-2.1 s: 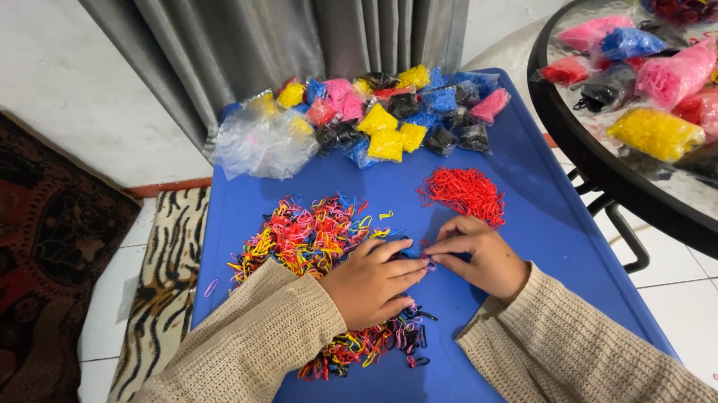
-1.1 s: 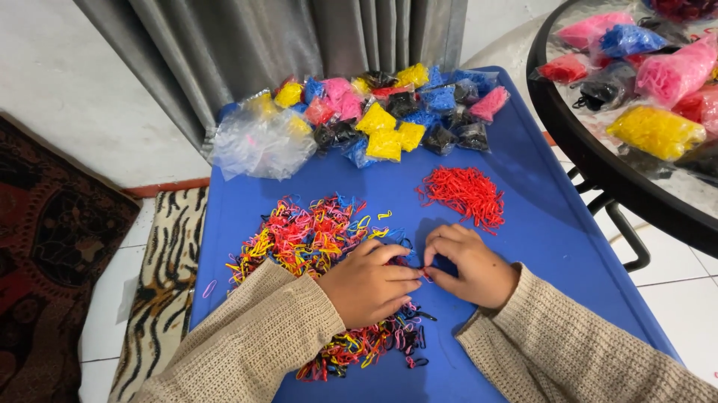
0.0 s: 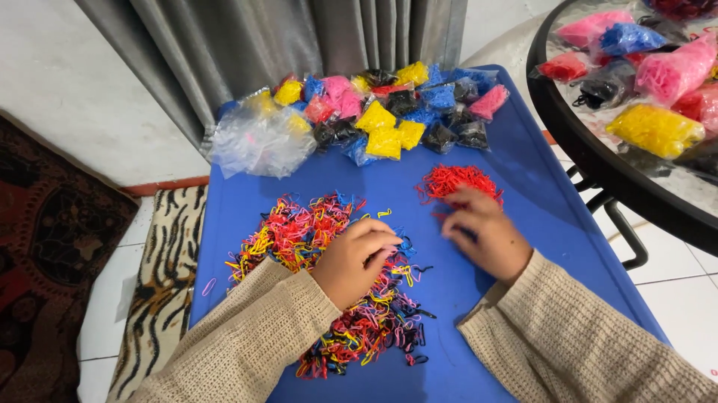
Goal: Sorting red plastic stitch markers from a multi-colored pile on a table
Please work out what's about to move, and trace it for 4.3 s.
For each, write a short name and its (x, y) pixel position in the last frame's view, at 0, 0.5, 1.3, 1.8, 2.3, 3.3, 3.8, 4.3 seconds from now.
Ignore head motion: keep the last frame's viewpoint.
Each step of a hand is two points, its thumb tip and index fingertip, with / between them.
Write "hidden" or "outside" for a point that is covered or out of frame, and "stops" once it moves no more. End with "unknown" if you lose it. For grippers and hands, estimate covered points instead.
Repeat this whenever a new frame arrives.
left hand: (387, 246)/(401, 242) (382, 272)/(390, 256) (392, 261)/(396, 253) (386, 263)/(395, 262) (395, 278)/(402, 273) (399, 265)/(402, 263) (402, 273)/(404, 272) (402, 277)/(413, 274)
right hand: (444, 232)/(444, 228) (417, 266)/(412, 261) (435, 255)/(423, 256) (426, 287)/(422, 286) (419, 279)/(417, 267) (423, 282)/(413, 283) (414, 266)/(412, 257) (423, 256)/(420, 254)

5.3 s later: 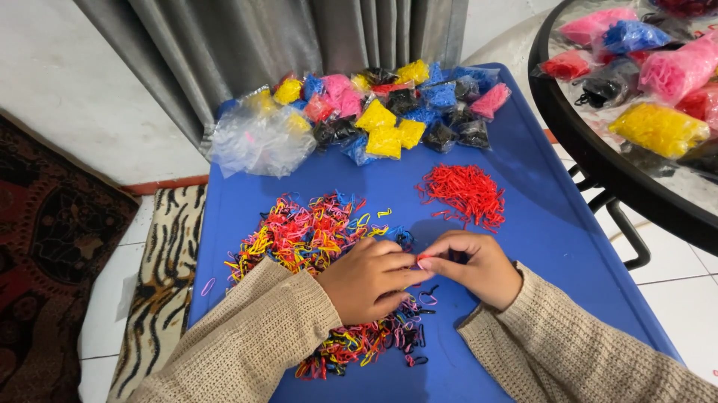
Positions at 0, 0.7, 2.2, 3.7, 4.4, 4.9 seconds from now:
red stitch marker: (423, 262) (443, 227) hidden hidden hidden hidden
red stitch marker: hidden hidden (420, 257) (440, 217) (444, 218) hidden
left hand: (408, 291)/(429, 276) (386, 247)/(373, 254) (403, 282)/(413, 271) (405, 290)/(427, 278) (410, 289)/(422, 246) (393, 253)/(383, 249)
right hand: (418, 264)/(420, 262) (444, 234)/(442, 222) (425, 263)/(425, 258) (441, 243)/(437, 233) (433, 257)/(432, 253) (440, 253)/(418, 248)

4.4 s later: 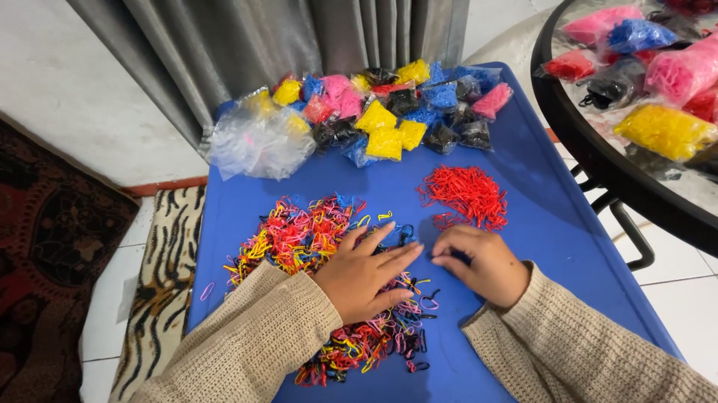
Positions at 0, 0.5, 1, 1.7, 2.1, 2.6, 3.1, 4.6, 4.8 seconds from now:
left hand: (410, 293)/(422, 249) (393, 256)/(383, 252) (385, 272)/(397, 262) (391, 276)/(385, 277) (390, 275)/(386, 278) (394, 281)/(403, 249) (403, 276)/(397, 272) (390, 257)/(400, 245) (386, 256)/(391, 253)
right hand: (433, 260)/(433, 255) (440, 256)/(418, 251) (418, 272)/(410, 261) (444, 257)/(425, 262) (442, 260)/(425, 264) (433, 255)/(438, 249) (439, 251)/(419, 239) (420, 279)/(417, 277) (421, 267)/(418, 256)

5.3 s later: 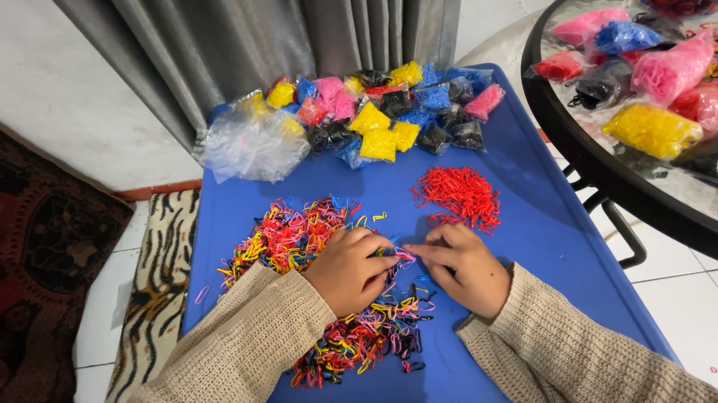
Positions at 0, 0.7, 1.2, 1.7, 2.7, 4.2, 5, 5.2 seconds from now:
red stitch marker: (403, 250) (410, 225) (410, 225) (410, 225) hidden hidden hidden hidden
left hand: (382, 272)/(393, 265) (395, 282)/(398, 266) (396, 285)/(397, 270) (396, 287)/(401, 270) (365, 255)/(371, 253) (377, 266)/(403, 263) (399, 296)/(424, 278) (369, 251)/(389, 228)
right hand: (425, 259)/(410, 249) (432, 252)/(426, 232) (419, 266)/(417, 256) (417, 264)/(417, 257) (445, 228)/(436, 211) (425, 264)/(416, 256) (442, 236)/(444, 209) (421, 261)/(411, 226)

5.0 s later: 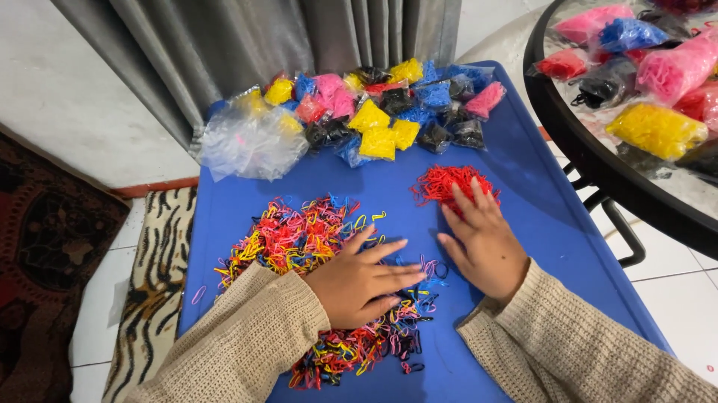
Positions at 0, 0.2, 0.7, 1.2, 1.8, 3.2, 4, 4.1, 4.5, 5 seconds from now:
red stitch marker: hidden hidden hidden hidden hidden (401, 277) (398, 274) (398, 274) (437, 219) hidden
left hand: (399, 297)/(424, 279) (369, 251)/(389, 228) (367, 254)/(381, 241) (376, 287)/(378, 276) (377, 251)/(392, 252) (391, 273)/(394, 274) (396, 279)/(400, 273) (396, 278)/(400, 273) (376, 263)/(388, 244) (389, 284)/(407, 269)
right hand: (442, 236)/(444, 209) (421, 262)/(411, 226) (406, 304)/(392, 292) (413, 278)/(402, 271) (417, 269)/(404, 257) (406, 279)/(411, 280) (406, 278)/(400, 277) (405, 276)/(400, 278) (445, 224)/(443, 211) (417, 262)/(415, 253)

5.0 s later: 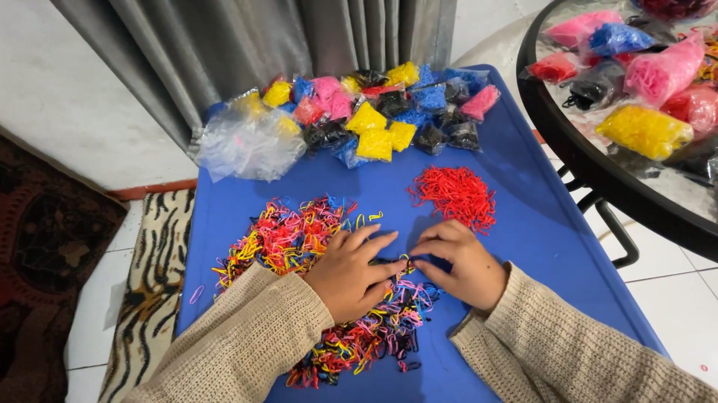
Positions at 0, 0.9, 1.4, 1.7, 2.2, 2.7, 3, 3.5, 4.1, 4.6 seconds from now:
left hand: (386, 283)/(404, 268) (387, 281)/(400, 268) (391, 275)/(385, 277) (372, 247)/(381, 231) (371, 249)/(367, 217) (367, 243)/(365, 217) (384, 261)/(342, 192) (356, 247)/(379, 232) (388, 279)/(405, 240) (392, 284)/(388, 274)
right hand: (414, 262)/(412, 253) (415, 260)/(417, 258) (448, 226)/(444, 219) (425, 260)/(401, 249) (441, 221)/(436, 198) (442, 222)/(433, 213) (441, 223)/(433, 216) (396, 257)/(391, 213) (404, 307)/(395, 268) (431, 242)/(424, 236)

